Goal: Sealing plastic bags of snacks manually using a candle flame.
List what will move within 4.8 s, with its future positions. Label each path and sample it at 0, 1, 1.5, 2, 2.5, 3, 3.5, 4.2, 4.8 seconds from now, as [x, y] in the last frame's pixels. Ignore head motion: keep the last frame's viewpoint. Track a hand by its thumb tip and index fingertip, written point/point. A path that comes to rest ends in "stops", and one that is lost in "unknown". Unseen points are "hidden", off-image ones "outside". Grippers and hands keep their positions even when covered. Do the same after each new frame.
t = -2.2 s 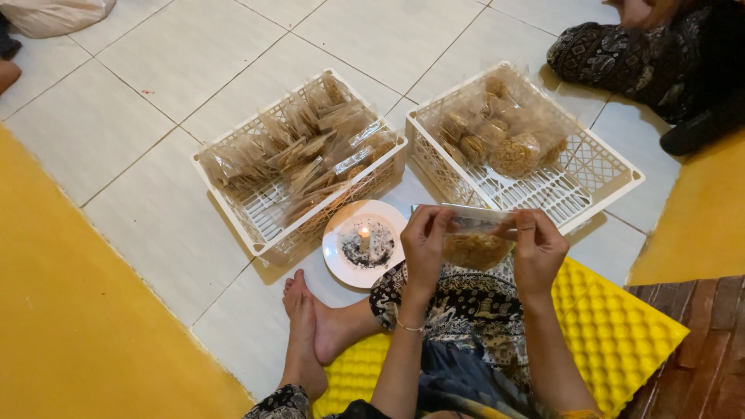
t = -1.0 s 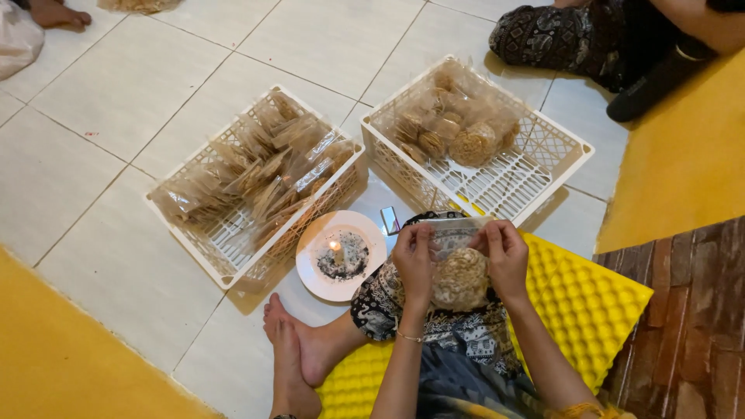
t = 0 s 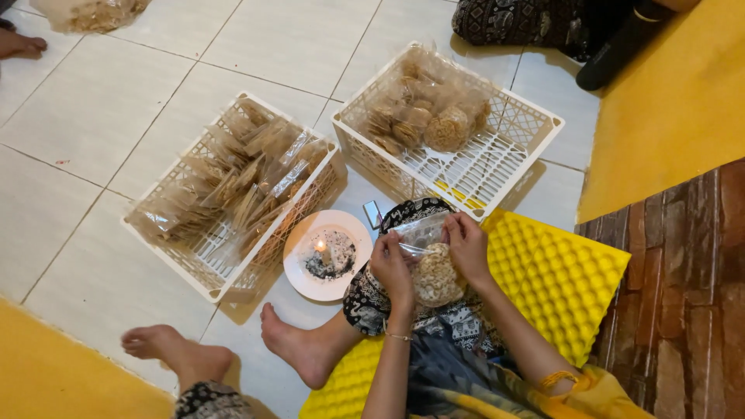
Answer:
clear plastic bag of round crackers: [432, 264] [347, 316] [341, 308] [337, 307] [336, 305] stops
left hand: [389, 232]/[403, 240] [297, 308]/[307, 309] [291, 303]/[302, 302] [288, 303]/[299, 302] [288, 300]/[300, 299] [288, 299]/[300, 298] [289, 295]/[300, 295] [292, 293]/[302, 293] [292, 290]/[303, 291]
right hand: [450, 216]/[443, 229] [333, 272]/[335, 280] [330, 268]/[330, 275] [329, 267]/[328, 275] [328, 266]/[328, 275] [326, 265]/[327, 275] [330, 263]/[330, 271] stops

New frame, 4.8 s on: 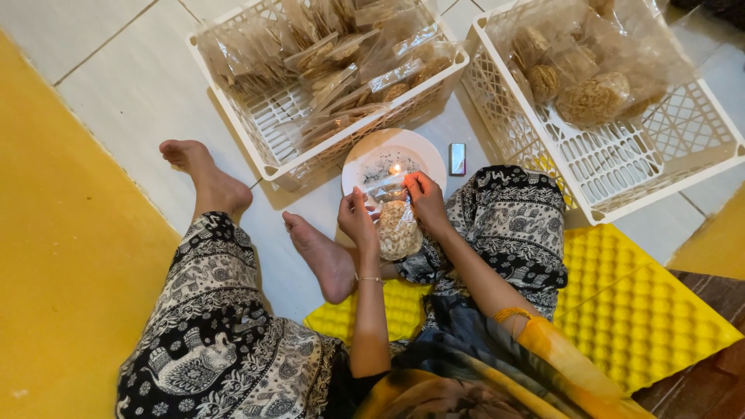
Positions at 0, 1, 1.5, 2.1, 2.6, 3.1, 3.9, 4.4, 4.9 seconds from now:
right hand: [409, 178]/[403, 186] [409, 177]/[403, 187] [414, 179]/[407, 187] [422, 174]/[418, 180] [412, 176]/[410, 177] [409, 182]/[411, 182] [404, 174]/[399, 184] stops

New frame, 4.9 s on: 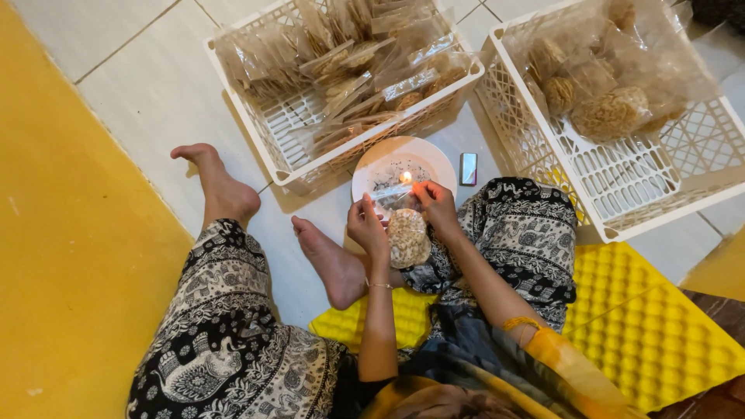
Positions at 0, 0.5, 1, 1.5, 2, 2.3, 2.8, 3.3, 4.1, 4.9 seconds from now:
left hand: [364, 195]/[372, 201] [365, 194]/[373, 199] [368, 194]/[377, 199] [373, 194]/[381, 198] [369, 199]/[378, 203] [370, 196]/[378, 201] [377, 197]/[385, 201] [380, 200]/[388, 203] [369, 198]/[377, 204] [363, 195]/[372, 205]

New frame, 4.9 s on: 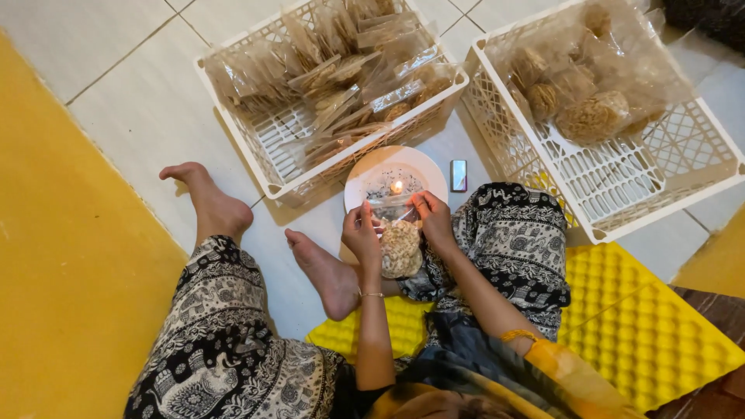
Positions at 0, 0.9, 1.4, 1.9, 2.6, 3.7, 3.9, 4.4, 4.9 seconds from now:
right hand: [416, 195]/[409, 205] [419, 190]/[410, 200] [422, 190]/[413, 200] [424, 191]/[415, 199] [407, 208]/[410, 208] [399, 210]/[399, 214] [403, 205]/[399, 209] [410, 194]/[402, 205] [408, 186]/[397, 196]

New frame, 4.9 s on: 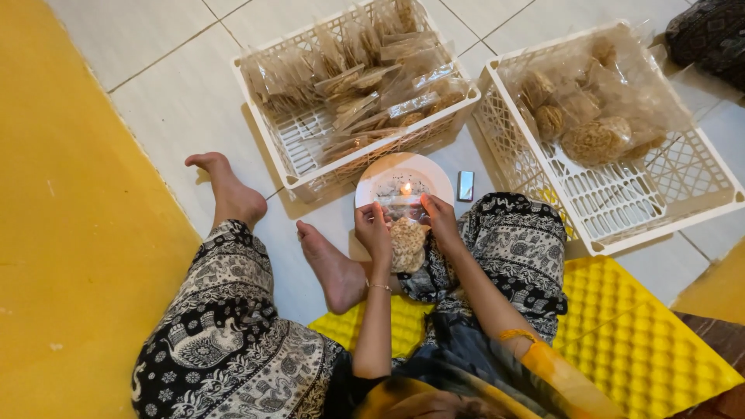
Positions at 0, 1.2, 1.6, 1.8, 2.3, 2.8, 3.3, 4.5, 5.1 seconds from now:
clear plastic bag of round crackers: [405, 235] [407, 230] [409, 229] [409, 230] [411, 232] [419, 251] [423, 257] stops
left hand: [376, 202]/[377, 206] [381, 197]/[382, 201] [383, 195]/[384, 199] [384, 195]/[384, 198] [388, 197]/[388, 201] [400, 211]/[399, 214] [412, 215]/[412, 217] stops
right hand: [424, 193]/[413, 203] [431, 190]/[418, 200] [432, 191]/[421, 199] [433, 190]/[421, 199] [437, 193]/[425, 203] [425, 225]/[426, 218] [429, 220]/[428, 202] [430, 221]/[430, 208] [427, 223]/[427, 224]

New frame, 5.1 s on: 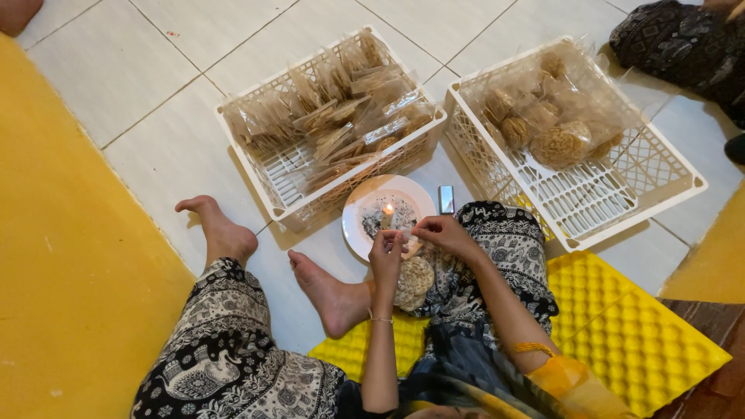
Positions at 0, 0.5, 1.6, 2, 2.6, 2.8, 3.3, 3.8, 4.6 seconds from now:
clear plastic bag of round crackers: [412, 275] [410, 275] [407, 273] [407, 270] [402, 266] [401, 262] [398, 256] stops
left hand: [400, 232]/[399, 235] [403, 232]/[399, 229] [390, 224]/[390, 227] [398, 233]/[395, 232] [384, 231]/[382, 234] [381, 225]/[379, 230] [380, 222]/[379, 226] stops
right hand: [413, 236]/[413, 237] [411, 238]/[413, 240] [410, 237]/[411, 242] [410, 232]/[411, 236] [413, 228]/[407, 220] [411, 224]/[408, 218] [409, 218]/[406, 217] stops

